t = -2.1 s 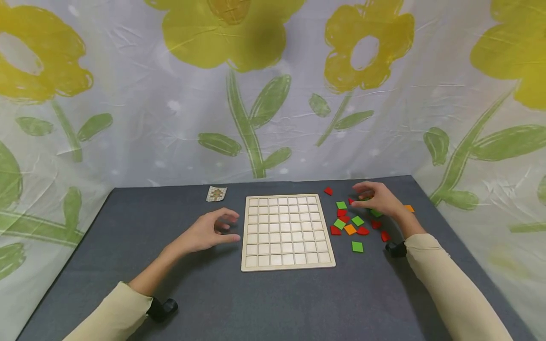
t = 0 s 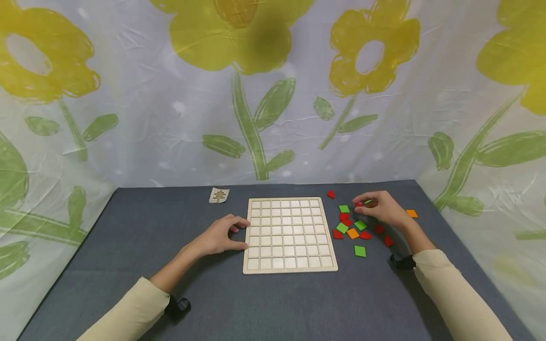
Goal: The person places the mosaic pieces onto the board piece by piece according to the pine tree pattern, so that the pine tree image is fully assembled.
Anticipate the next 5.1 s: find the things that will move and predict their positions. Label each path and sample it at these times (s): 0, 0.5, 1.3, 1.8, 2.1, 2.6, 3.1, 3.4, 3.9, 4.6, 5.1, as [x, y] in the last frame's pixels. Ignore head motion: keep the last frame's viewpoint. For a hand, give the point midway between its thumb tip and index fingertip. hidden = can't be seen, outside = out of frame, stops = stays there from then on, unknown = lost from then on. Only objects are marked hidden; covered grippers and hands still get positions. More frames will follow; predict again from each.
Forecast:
small red triangle tile: [359, 204] [356, 210] [343, 206] [328, 203] [317, 204] [304, 205] [295, 205] [289, 204] [286, 203] stops
right hand: [346, 206] [344, 212] [331, 208] [319, 203] [309, 205] [297, 205] [289, 204] [284, 202] [280, 200] stops

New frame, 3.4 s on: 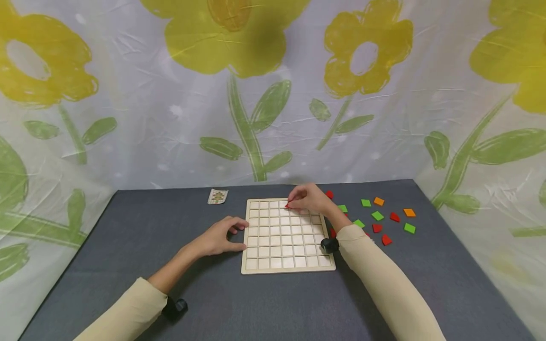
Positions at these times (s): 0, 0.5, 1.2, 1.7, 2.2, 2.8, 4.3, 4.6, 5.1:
right hand: [283, 203] [278, 200] [277, 203] [276, 204] [283, 200] [318, 201] [329, 215] stops

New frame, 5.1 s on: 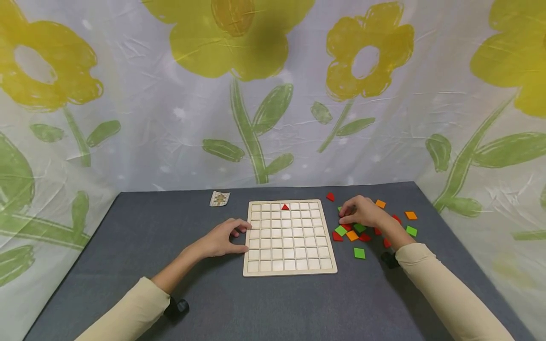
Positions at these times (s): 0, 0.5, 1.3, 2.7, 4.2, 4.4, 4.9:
red trapezoid tile: [345, 218] [346, 217] [335, 212] [295, 213] [276, 214] stops
right hand: [332, 219] [333, 221] [325, 210] [290, 211] [270, 212] stops

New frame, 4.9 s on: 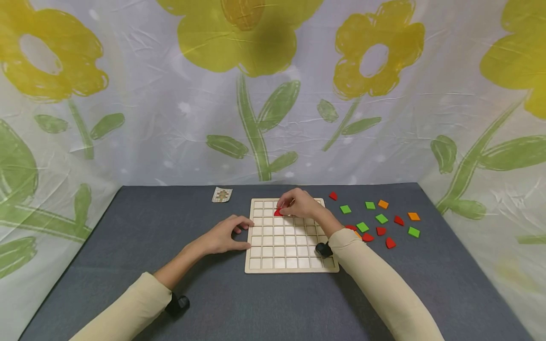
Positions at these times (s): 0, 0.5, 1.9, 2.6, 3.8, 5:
red trapezoid tile: [339, 236] [339, 236] [339, 236] [337, 233] [333, 228] [302, 217]
right hand: [273, 210] [278, 209] [330, 222] [328, 234] [325, 227] [294, 213]

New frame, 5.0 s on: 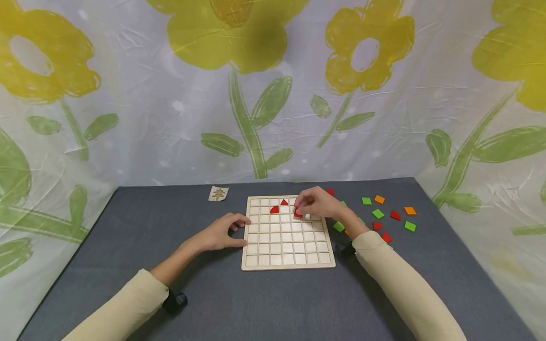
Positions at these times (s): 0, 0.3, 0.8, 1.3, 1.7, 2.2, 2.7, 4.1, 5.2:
right hand: [290, 211] [287, 206] [286, 205] [285, 206] [285, 207] [288, 204] [312, 206] [330, 228] [326, 220]

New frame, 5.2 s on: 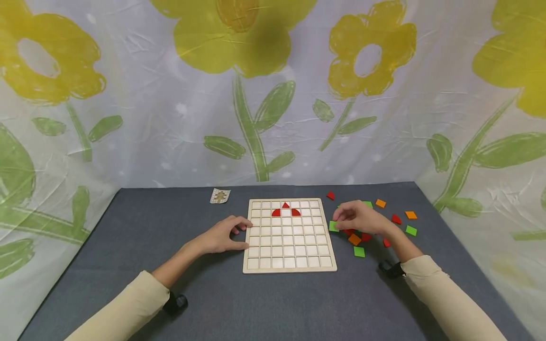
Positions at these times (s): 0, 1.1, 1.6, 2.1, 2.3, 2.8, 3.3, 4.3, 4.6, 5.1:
green square tile: [334, 225] [301, 219] [291, 213] [286, 211] stops
right hand: [327, 223] [294, 216] [285, 209] [280, 207] [280, 207] [280, 207] [280, 209] [295, 205] [309, 205] [330, 211]

